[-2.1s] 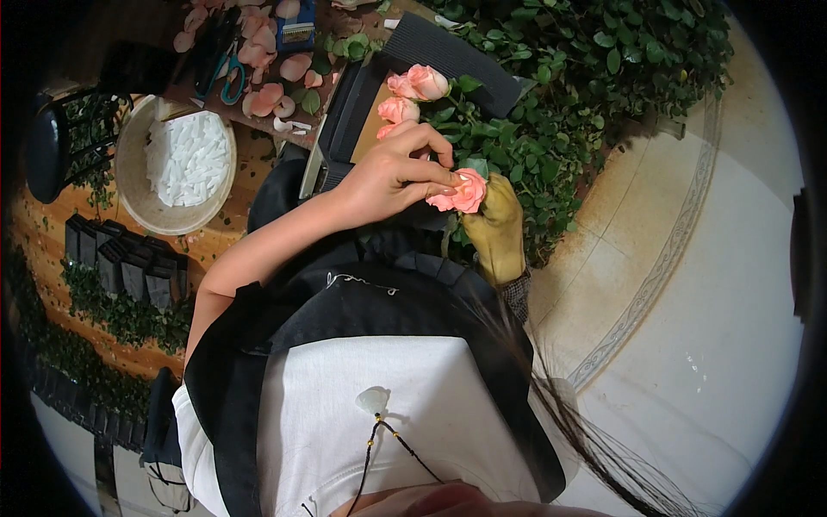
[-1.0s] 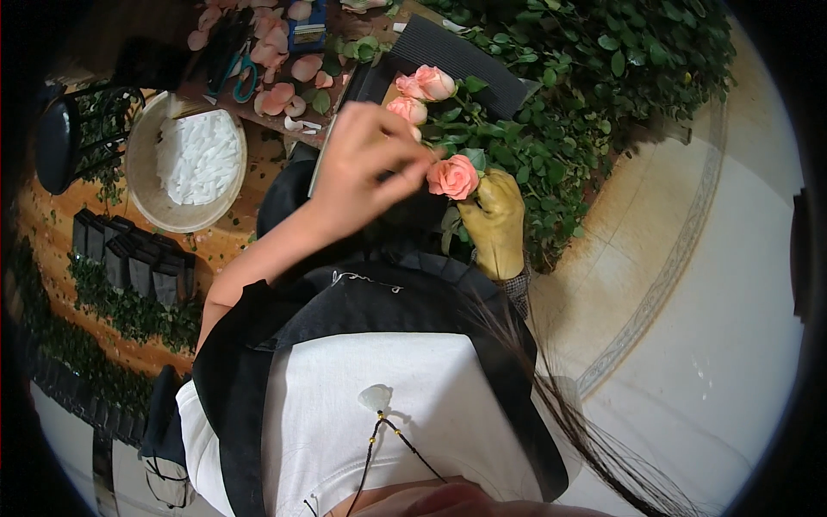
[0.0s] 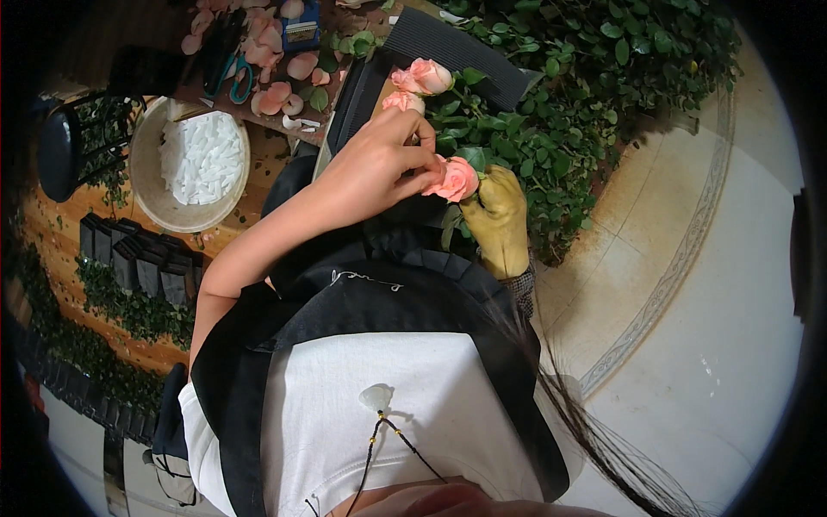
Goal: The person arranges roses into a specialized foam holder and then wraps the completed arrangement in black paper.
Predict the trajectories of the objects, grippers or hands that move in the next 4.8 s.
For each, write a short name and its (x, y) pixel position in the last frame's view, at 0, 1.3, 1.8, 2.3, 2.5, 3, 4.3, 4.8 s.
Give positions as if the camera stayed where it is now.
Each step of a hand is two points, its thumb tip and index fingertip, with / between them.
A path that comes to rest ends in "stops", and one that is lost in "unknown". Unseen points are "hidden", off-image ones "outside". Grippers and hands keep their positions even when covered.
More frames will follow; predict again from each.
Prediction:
pink rose: (454, 180) (433, 171) (430, 166) (381, 153) (388, 149) (390, 122) hidden hidden
left hand: (436, 178)/(433, 168) (400, 178)/(399, 166) (386, 150)/(387, 141) (352, 125)/(349, 122) (372, 142)/(366, 142) (394, 152)/(367, 114) (395, 163)/(390, 154) (404, 164)/(401, 144)
right hand: (457, 193)/(465, 182) (450, 189)/(456, 177) (449, 190)/(456, 174) (404, 170)/(422, 165) (403, 163)/(415, 154) (400, 140)/(409, 126) (404, 159)/(400, 127) (414, 132)/(415, 117)

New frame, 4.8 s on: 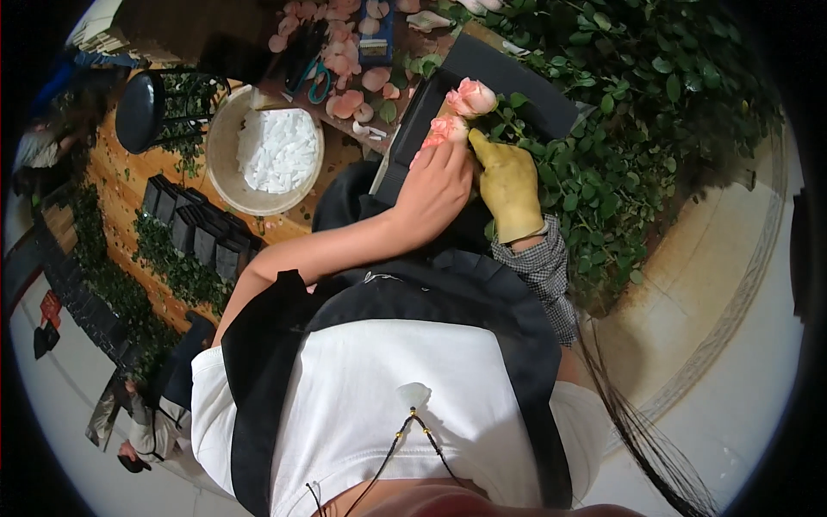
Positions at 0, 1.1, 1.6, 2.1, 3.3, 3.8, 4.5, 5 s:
brown cardboard divider: hidden hidden hidden hidden hidden hidden (429, 116) (448, 123)
left hand: (456, 180)/(456, 161) (464, 132)/(457, 97) (459, 129)/(448, 100) (368, 82)/(369, 72) (368, 109)/(366, 95) outside (407, 99)/(406, 100) (443, 163)/(476, 105)
right hand: (470, 152)/(472, 138) (482, 128)/(485, 94) (473, 133)/(482, 101) (449, 166)/(469, 156) (455, 148)/(475, 127) (459, 154)/(478, 134) (456, 143)/(475, 129) (451, 136)/(475, 123)

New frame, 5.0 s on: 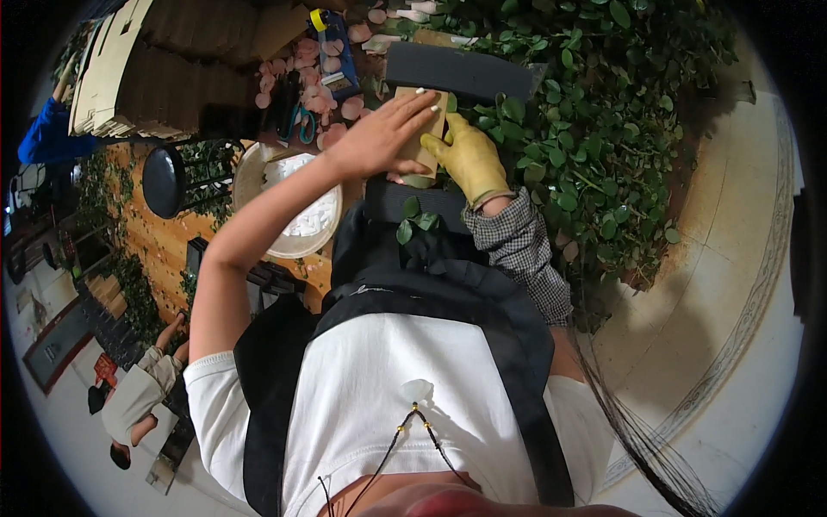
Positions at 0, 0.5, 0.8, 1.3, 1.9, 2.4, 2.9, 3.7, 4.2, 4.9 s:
brown cardboard divider: (421, 129) (422, 136) (424, 134) (428, 116) (427, 108) (427, 108) (427, 108) hidden hidden hidden
left hand: (423, 165)/(433, 104) (426, 171)/(433, 110) (421, 159)/(432, 107) (419, 139)/(434, 108) (362, 151)/(347, 140) (377, 165)/(371, 166) (410, 163)/(431, 127) (416, 151)/(417, 96) (418, 154)/(412, 137) (286, 106)/(279, 104)
right hand: (424, 139)/(447, 122) (485, 248)/(491, 237) (454, 185)/(477, 121) (434, 162)/(451, 145) (436, 160)/(454, 147) (435, 158)/(449, 150) (445, 131)/(453, 103) (462, 141)/(458, 128) (441, 158)/(428, 125) (449, 168)/(434, 154)

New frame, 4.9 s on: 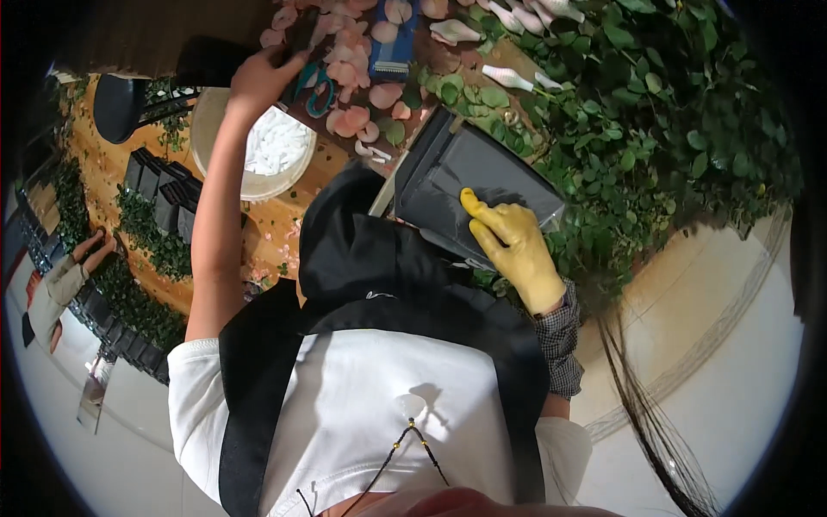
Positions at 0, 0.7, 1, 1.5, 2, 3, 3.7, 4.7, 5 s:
black paper-wrapped rose bundle: (476, 189) (476, 216) (454, 213) (437, 204) (455, 187) (530, 265) (509, 228) (437, 219) (437, 219)
black stapler: (295, 71) (401, 179) (349, 192) (376, 198) (406, 137) (540, 265) (519, 256) (368, 111) (350, 120)
left hand: (302, 57)/(290, 47) (366, 196)/(371, 166) (340, 220)/(338, 169) (351, 182)/(357, 169) (405, 143)/(407, 152) (471, 249)/(528, 216) (473, 211)/(481, 201) (367, 134)/(351, 92) (345, 125)/(326, 91)
right hand: (477, 224)/(470, 206) (473, 216)/(463, 187) (476, 215)/(468, 187) (482, 220)/(476, 189) (480, 223)/(476, 206) (497, 279)/(500, 272) (492, 273)/(485, 261) (413, 10)/(425, 4) (396, 70)/(392, 85)

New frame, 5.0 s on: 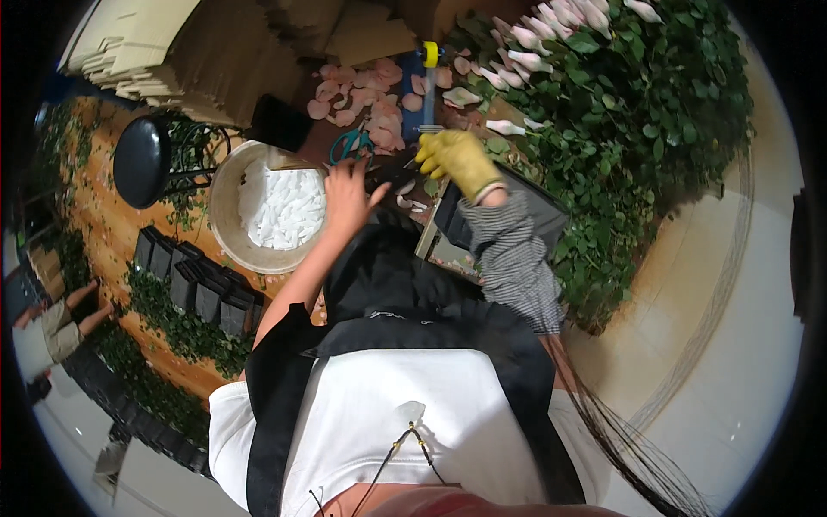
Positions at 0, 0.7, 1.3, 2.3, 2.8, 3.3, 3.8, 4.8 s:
black paper-wrapped rose bundle: (504, 220) (504, 220) (504, 220) (504, 220) (494, 211) (504, 205) (460, 170) (606, 238)
clear tape strip: (428, 110) (521, 251) hidden hidden hidden hidden hidden hidden
clear tape strip: hidden hidden (426, 171) (564, 254) (557, 248) (556, 266) (529, 219) hidden
left hand: (383, 183)/(366, 155) (375, 174)/(376, 163) (415, 129)/(422, 151) (578, 218)/(567, 221) (552, 202)/(590, 191) (539, 257)/(543, 252) (538, 230)/(562, 204) (606, 253)/(608, 200)
right hand: (426, 132)/(422, 145) (503, 260)/(515, 281) (425, 209)/(412, 224) (555, 286)/(542, 283) (571, 270)/(555, 276) (591, 264)/(575, 261) (498, 247)/(497, 243) (601, 316)/(597, 290)

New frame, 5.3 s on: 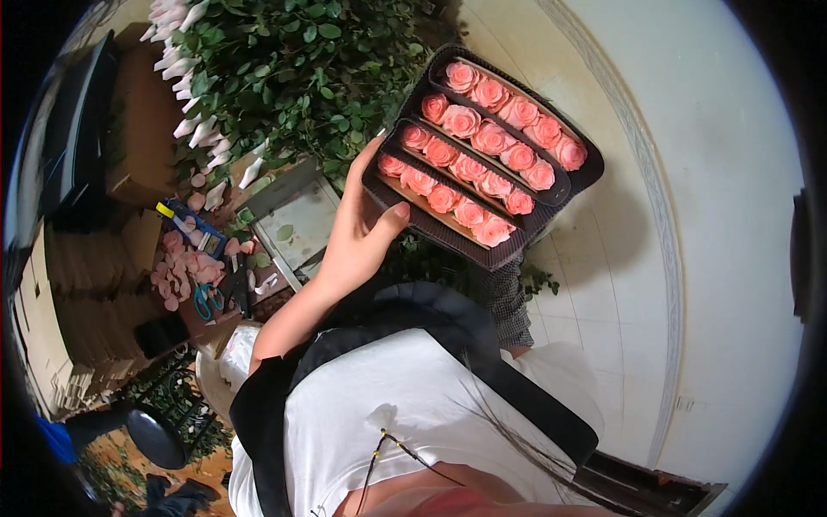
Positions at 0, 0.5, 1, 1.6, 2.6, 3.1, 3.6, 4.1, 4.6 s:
black paper-wrapped rose bundle: (483, 155) (492, 167) (473, 139) (249, 332) (325, 474) (325, 474) hidden hidden hidden
left hand: (405, 206)/(380, 137) (396, 218)/(385, 139) (377, 264)/(343, 162) (348, 446)/(310, 450) (327, 420)/(328, 415) (289, 375)/(295, 371) (215, 285)/(191, 286) (215, 298)/(192, 298) (221, 313)/(195, 315)
right hand: (519, 191)/(498, 179) (530, 191)/(509, 179) (445, 150)/(419, 151) (266, 414)/(274, 411) (342, 352)/(339, 343) (328, 288)/(306, 273) (346, 204)/(338, 190) (358, 199)/(352, 180) (333, 185)/(321, 162)

